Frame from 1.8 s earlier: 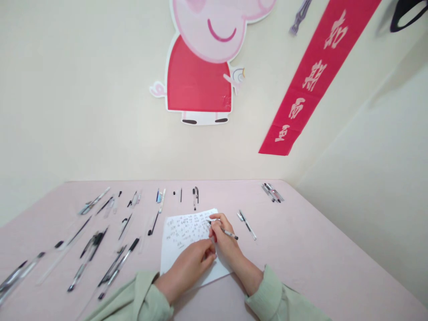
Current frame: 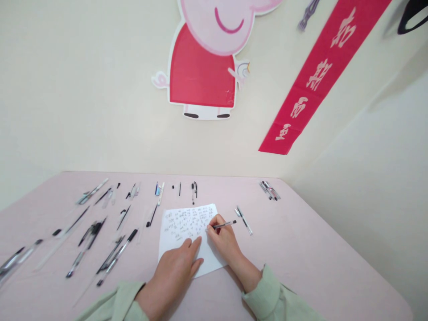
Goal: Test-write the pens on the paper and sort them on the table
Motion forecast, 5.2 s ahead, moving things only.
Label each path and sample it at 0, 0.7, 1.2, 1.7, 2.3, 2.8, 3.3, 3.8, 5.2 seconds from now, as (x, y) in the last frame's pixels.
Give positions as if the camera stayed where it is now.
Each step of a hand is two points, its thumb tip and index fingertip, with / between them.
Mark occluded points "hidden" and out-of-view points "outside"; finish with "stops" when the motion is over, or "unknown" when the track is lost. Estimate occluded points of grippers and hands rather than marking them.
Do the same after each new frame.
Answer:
left hand: (197, 257)/(200, 241) (196, 257)/(200, 241) (196, 257)/(200, 241) (196, 257)/(200, 241) (196, 256)/(200, 241) (196, 257)/(200, 242) (196, 258)/(200, 242) (196, 247)/(202, 235) (192, 231)/(194, 227)
right hand: (211, 228)/(211, 230) (210, 228)/(211, 231) (211, 229)/(211, 231) (211, 228)/(211, 231) (211, 228)/(211, 230) (212, 229)/(212, 231) (214, 226)/(214, 229) (213, 219)/(214, 225) (212, 219)/(209, 223)

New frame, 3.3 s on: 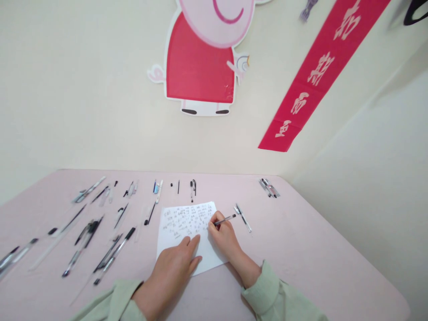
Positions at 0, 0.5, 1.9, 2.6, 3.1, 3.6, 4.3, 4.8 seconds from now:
clear pen with black grip: (222, 220) (224, 219) (214, 220) (203, 221) (204, 220) (196, 227) (196, 231) (234, 198)
clear pen cap with black clip: hidden hidden (186, 228) (185, 231) (186, 227) (177, 227) (177, 228) (219, 188)
left hand: (195, 256)/(199, 240) (195, 246)/(200, 233) (191, 229)/(192, 225) (193, 230)/(192, 232) (191, 228)/(191, 229) (187, 220)/(185, 226) (190, 220)/(183, 229) (180, 214)/(180, 213)
right hand: (213, 224)/(213, 227) (212, 217)/(213, 223) (210, 217)/(208, 221) (217, 212)/(212, 212) (218, 211)/(214, 212) (204, 227)/(198, 230) (201, 232)/(196, 233) (240, 207)/(237, 207)

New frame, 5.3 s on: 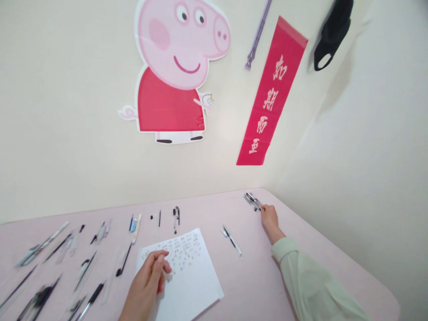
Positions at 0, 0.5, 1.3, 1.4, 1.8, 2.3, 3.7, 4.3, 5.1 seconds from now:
thin black ink refill: (231, 241) (231, 241) (231, 237) (231, 236) (230, 234) (232, 238) (177, 280) (177, 278) (197, 253)
left hand: (164, 256)/(166, 256) (165, 255)/(169, 257) (168, 257)/(170, 260) (169, 257)/(171, 260) (169, 257)/(172, 261) (170, 257)/(173, 261) (181, 266)/(179, 282) (177, 262)/(182, 270) (181, 275)/(187, 265)
right hand: (264, 210)/(260, 208) (257, 213)/(253, 211) (236, 238)/(235, 238) (236, 238)/(235, 237) (235, 238)/(236, 239) (237, 242)/(238, 243) (229, 237)/(222, 233) (197, 261)/(193, 259) (200, 265)/(199, 267)

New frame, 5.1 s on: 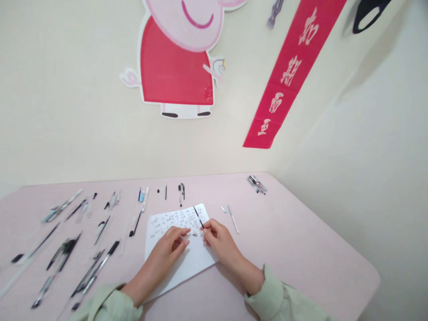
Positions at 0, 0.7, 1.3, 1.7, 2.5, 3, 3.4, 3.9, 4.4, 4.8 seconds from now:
white pen barrel with grey-green end: (233, 218) (233, 218) (233, 218) (233, 218) (233, 218) (230, 214) (219, 221) (216, 223) (222, 212) (223, 221)
thin black ink refill: (201, 223) (199, 228) (192, 233) (192, 236) (189, 234) (187, 229) (181, 221) stops
left hand: (187, 239)/(192, 232) (179, 231)/(176, 233) (180, 236)/(177, 236) (182, 238)/(179, 238) (178, 229)/(181, 227) (170, 226)/(175, 222) (163, 223)/(168, 219) stops
right hand: (204, 233)/(203, 235) (208, 232)/(202, 233) (207, 235)/(200, 236) (205, 237)/(198, 238) (198, 241)/(190, 243) (233, 219)/(235, 219) (225, 221)/(223, 222) (222, 224)/(219, 226) (226, 215)/(221, 215) (220, 219)/(218, 220)

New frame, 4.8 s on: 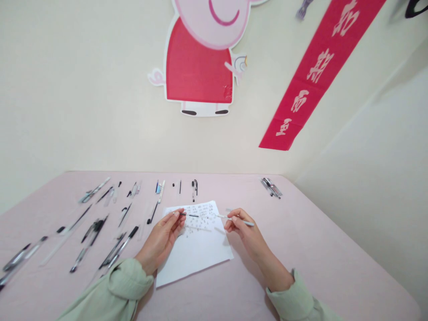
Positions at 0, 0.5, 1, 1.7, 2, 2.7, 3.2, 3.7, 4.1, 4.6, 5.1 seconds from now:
white pen barrel with grey-green end: (235, 219) (232, 221) (231, 221) (216, 223) (213, 227) (206, 227) (206, 226) (205, 226) (204, 225) (201, 228) (199, 229)
translucent pale green pen cap: (229, 210) (229, 210) (229, 210) (229, 210) (229, 210) (229, 210) (229, 210) (229, 210) (229, 210) (229, 210) (226, 218)
left hand: (178, 215)/(183, 212) (178, 215)/(182, 212) (178, 215)/(182, 211) (181, 216)/(185, 212) (186, 220)/(191, 216) (188, 220)/(193, 217) (186, 219)/(191, 215) (187, 219)/(191, 216) (185, 219)/(191, 216) (185, 216)/(191, 217) (191, 221)/(196, 222)
right hand: (232, 218)/(230, 219) (232, 218)/(230, 220) (232, 218)/(229, 219) (229, 221)/(216, 221) (218, 233)/(221, 228) (216, 229)/(214, 232) (215, 229)/(218, 234) (217, 227)/(216, 240) (216, 230)/(216, 241) (214, 234)/(214, 247) (226, 221)/(220, 220)

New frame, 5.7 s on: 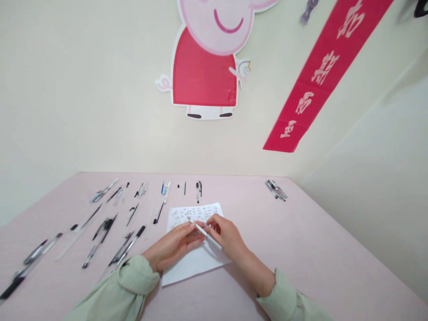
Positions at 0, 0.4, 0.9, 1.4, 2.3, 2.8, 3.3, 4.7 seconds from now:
white pen barrel with grey-green end: (208, 235) (207, 243) (231, 226) (231, 224) (230, 224) (230, 224) (230, 223) (234, 220)
left hand: (196, 224)/(204, 225) (201, 228)/(208, 231) (213, 265)/(216, 259) (208, 260)/(213, 254) (205, 258)/(212, 249) stops
right hand: (209, 229)/(209, 229) (199, 244)/(196, 226) (218, 221)/(218, 221) (220, 223)/(218, 225) (220, 224)/(221, 228) (221, 224)/(221, 228) (221, 225)/(221, 228) (222, 218)/(224, 223)

